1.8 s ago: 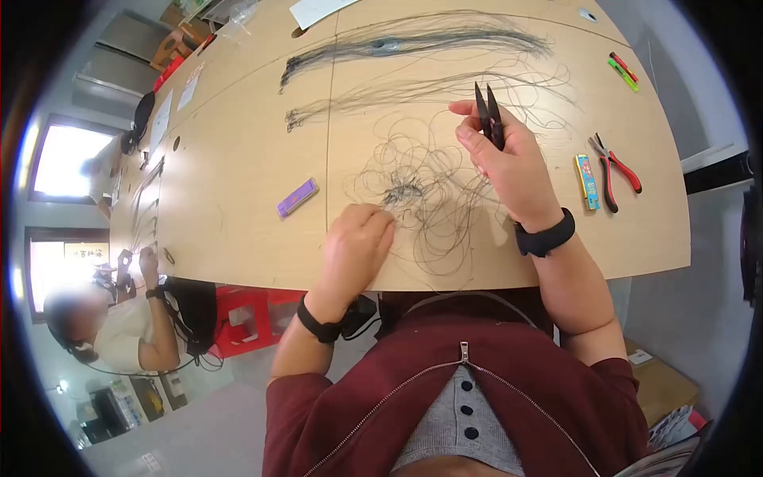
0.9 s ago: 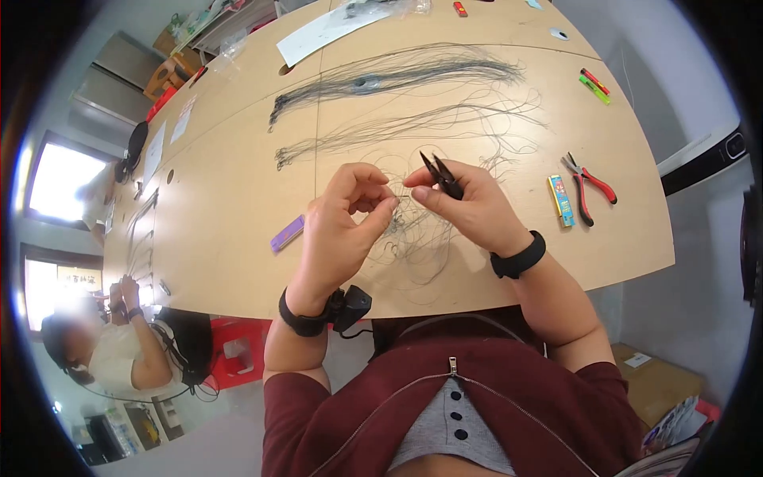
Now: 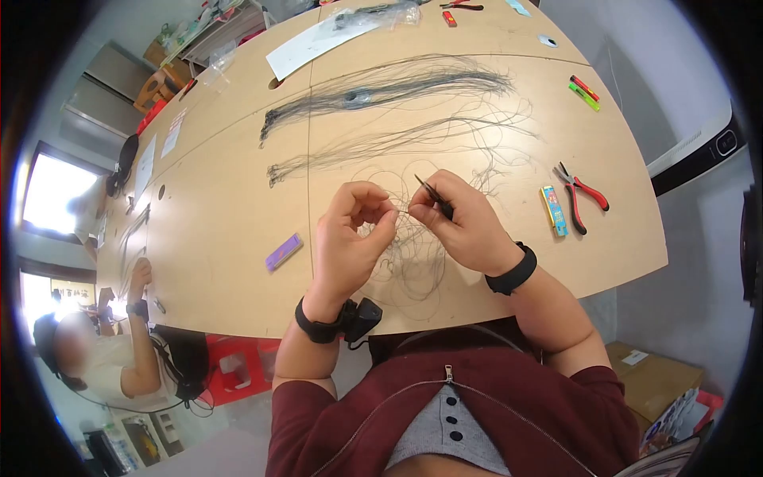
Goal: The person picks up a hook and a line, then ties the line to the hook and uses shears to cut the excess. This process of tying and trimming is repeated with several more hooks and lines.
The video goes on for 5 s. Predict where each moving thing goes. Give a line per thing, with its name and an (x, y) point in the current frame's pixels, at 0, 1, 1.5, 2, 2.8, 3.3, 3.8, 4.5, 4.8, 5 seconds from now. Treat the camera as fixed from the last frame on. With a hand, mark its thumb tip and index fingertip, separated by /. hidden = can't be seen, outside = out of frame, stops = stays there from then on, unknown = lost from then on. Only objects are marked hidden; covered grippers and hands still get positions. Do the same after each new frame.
black thread shears: (436, 198) (419, 206) (394, 180) (406, 187) (427, 173) (431, 156) (420, 169) (410, 175) (400, 185) (398, 186)
thin bundle of hooked lines: (389, 142) (389, 142) (389, 142) (389, 142) (366, 146) (201, 219) stops
fishing hook with line: (402, 211) (368, 203) (353, 192) (379, 201) (401, 184) (403, 173) (394, 186) (372, 174) stops
left hand: (392, 214)/(384, 195) (357, 204)/(362, 187) (339, 197)/(350, 180) (370, 205)/(377, 195) (293, 183)/(291, 155) (380, 188)/(375, 163) (389, 190)/(396, 175) (361, 176)/(356, 163) (367, 181)/(361, 164) (368, 184)/(360, 164)
right hand: (417, 211)/(420, 204) (403, 226)/(402, 193) (379, 198)/(378, 176) (383, 199)/(391, 185) (403, 182)/(409, 179) (409, 168)/(410, 174) (395, 185)/(395, 184) (394, 186)/(392, 173) (390, 196)/(386, 190) (389, 196)/(385, 194)

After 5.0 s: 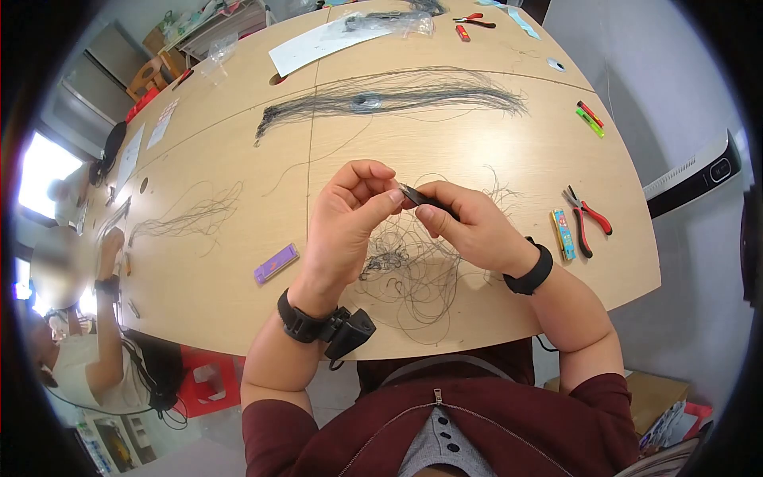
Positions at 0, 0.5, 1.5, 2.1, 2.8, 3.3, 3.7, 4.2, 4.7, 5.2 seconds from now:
black thread shears: (426, 200) (419, 198) (436, 213) (419, 207) (418, 207) (416, 207) (423, 210) (463, 176) (450, 191) (466, 171)
fishing hook with line: (399, 186) (403, 188) (408, 196) (407, 201) (404, 202) (401, 202) (401, 204) (413, 202) (421, 208) (419, 202)
left hand: (395, 195)/(387, 171) (399, 194)/(398, 173) (400, 198)/(404, 192) (400, 203)/(403, 199) (399, 205)/(401, 200) (398, 204)/(400, 200) (398, 206)/(400, 202) (406, 201)/(405, 176) (416, 212)/(412, 195) (407, 202)/(404, 193)
right hand: (418, 210)/(408, 208) (421, 209)/(410, 213) (435, 199)/(417, 232) (426, 214)/(412, 230) (419, 217)/(410, 224) (418, 216)/(413, 224) (417, 217)/(414, 225) (439, 189)/(432, 182) (426, 202)/(427, 205) (443, 178)/(435, 188)

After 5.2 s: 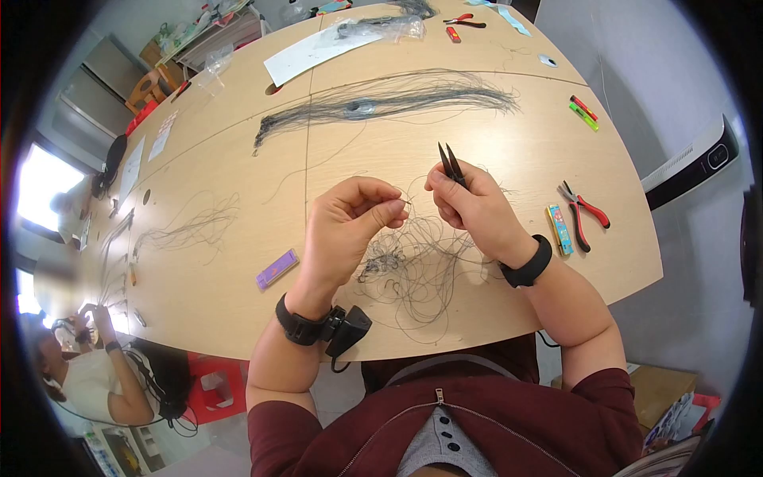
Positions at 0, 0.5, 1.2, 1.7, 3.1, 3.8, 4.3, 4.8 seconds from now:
black thread shears: (454, 171) (439, 203) (575, 123) (550, 141) (545, 133) (538, 134) (530, 135) (518, 140)
fishing hook with line: (410, 203) (400, 189) (356, 154) (371, 160) (409, 150) (444, 123) (450, 118) (359, 167)
left hand: (398, 204)/(395, 195) (381, 192)/(376, 183) (216, 186)/(216, 181) (249, 199)/(248, 199) (307, 139)/(309, 151) (406, 130)/(402, 130) (425, 116)/(425, 111) outside
right hand: (432, 179)/(425, 188) (422, 221)/(420, 223) (577, 120)/(563, 128) (549, 112)/(539, 107) (541, 109)/(533, 104) (533, 109)/(524, 106) (525, 111)/(512, 109) (508, 116)/(494, 116)

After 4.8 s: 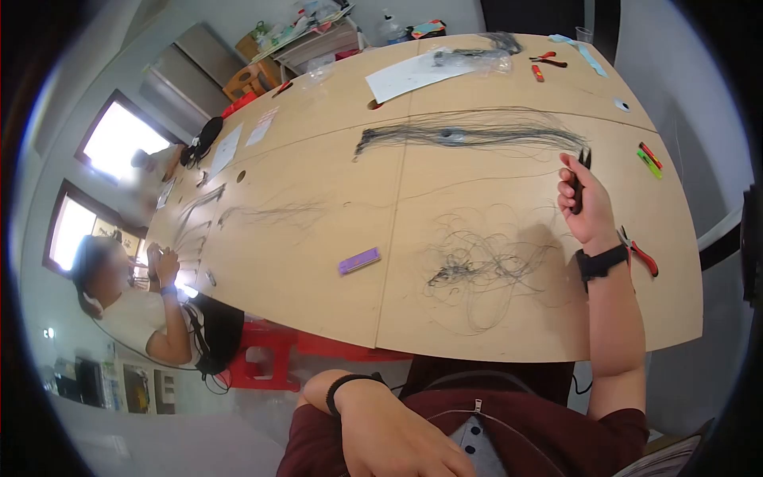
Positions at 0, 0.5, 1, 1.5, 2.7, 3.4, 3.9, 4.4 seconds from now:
black thread shears: (579, 181) (577, 181) (570, 178) (567, 180) hidden (563, 184) (559, 185) (550, 193)
left hand: outside outside (360, 261)/(360, 254) (401, 217)/(403, 209) (361, 205)/(366, 196) (404, 213)/(405, 204) (442, 282)/(439, 271) (435, 264)/(434, 260)
right hand: (573, 159)/(562, 158) (570, 160)/(559, 157) (563, 160)/(545, 162) (560, 161)/(541, 166) unknown

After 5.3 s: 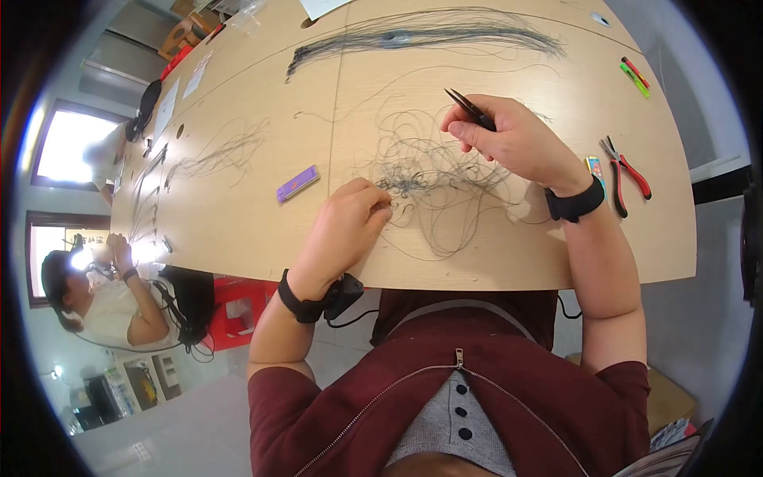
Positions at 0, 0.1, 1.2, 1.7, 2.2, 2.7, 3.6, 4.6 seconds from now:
black thread shears: (473, 112) (473, 111) (445, 158) (500, 130) (462, 145) (488, 110) (474, 112) (469, 106)
fishing hook with line: (391, 204) (392, 204) (411, 179) (447, 114) (441, 105) (433, 109) stops
left hand: (386, 212)/(385, 201) (388, 210)/(387, 200) (396, 182)/(396, 181) (433, 130)/(436, 119) (426, 110)/(437, 109) (420, 111)/(423, 113) (429, 123)/(425, 119) (420, 114)/(421, 113)
right hand: (454, 127)/(450, 130) (454, 125)/(450, 129) (427, 176)/(430, 169) (458, 123)/(471, 115) (460, 135)/(451, 115) (446, 117)/(450, 96) (444, 123)/(452, 122) (440, 120)/(440, 127)

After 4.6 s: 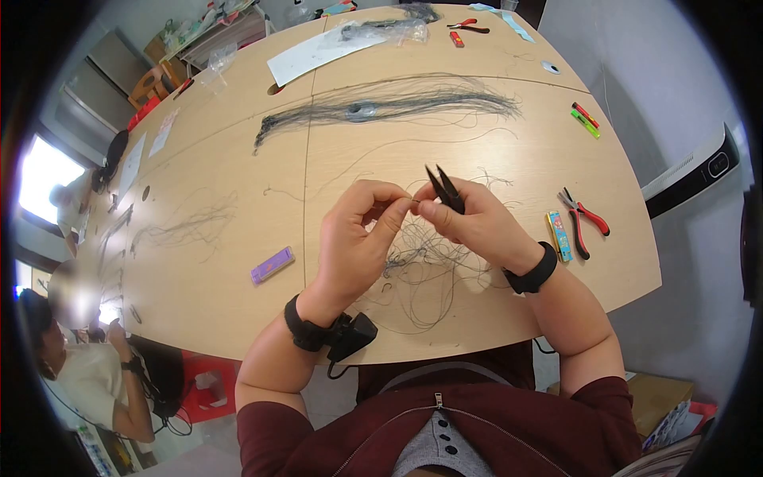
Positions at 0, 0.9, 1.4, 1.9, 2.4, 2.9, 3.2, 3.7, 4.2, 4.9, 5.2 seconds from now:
black thread shears: (447, 191) (553, 135) (554, 144) (532, 138) (519, 137) (517, 134) (515, 134) (512, 134) (468, 191) (452, 194) (444, 197)
fishing hook with line: (414, 202) (379, 151) (385, 157) (383, 164) stops
fishing hook with line: hidden hidden hidden (411, 288) (411, 288) (411, 288) (409, 285) (406, 285) (431, 206) (415, 203) (413, 208)
left hand: (403, 202)/(402, 200) (254, 191)/(255, 195) (257, 190)/(254, 191) (385, 282)/(384, 270) (380, 277)/(377, 266) (406, 292)/(409, 280) (405, 288)/(404, 276) (403, 286)/(396, 283) (424, 211)/(439, 207) (406, 204)/(408, 189) (404, 210)/(402, 205)
right hand: (422, 207)/(419, 212) (556, 108)/(543, 112) (555, 111)/(544, 106) (513, 125)/(502, 114) (493, 138)/(482, 126) (490, 137)/(480, 125) (489, 138)/(478, 130) (486, 142)/(476, 133) (441, 210)/(426, 198) (425, 209)/(426, 205) (421, 213)/(422, 208)

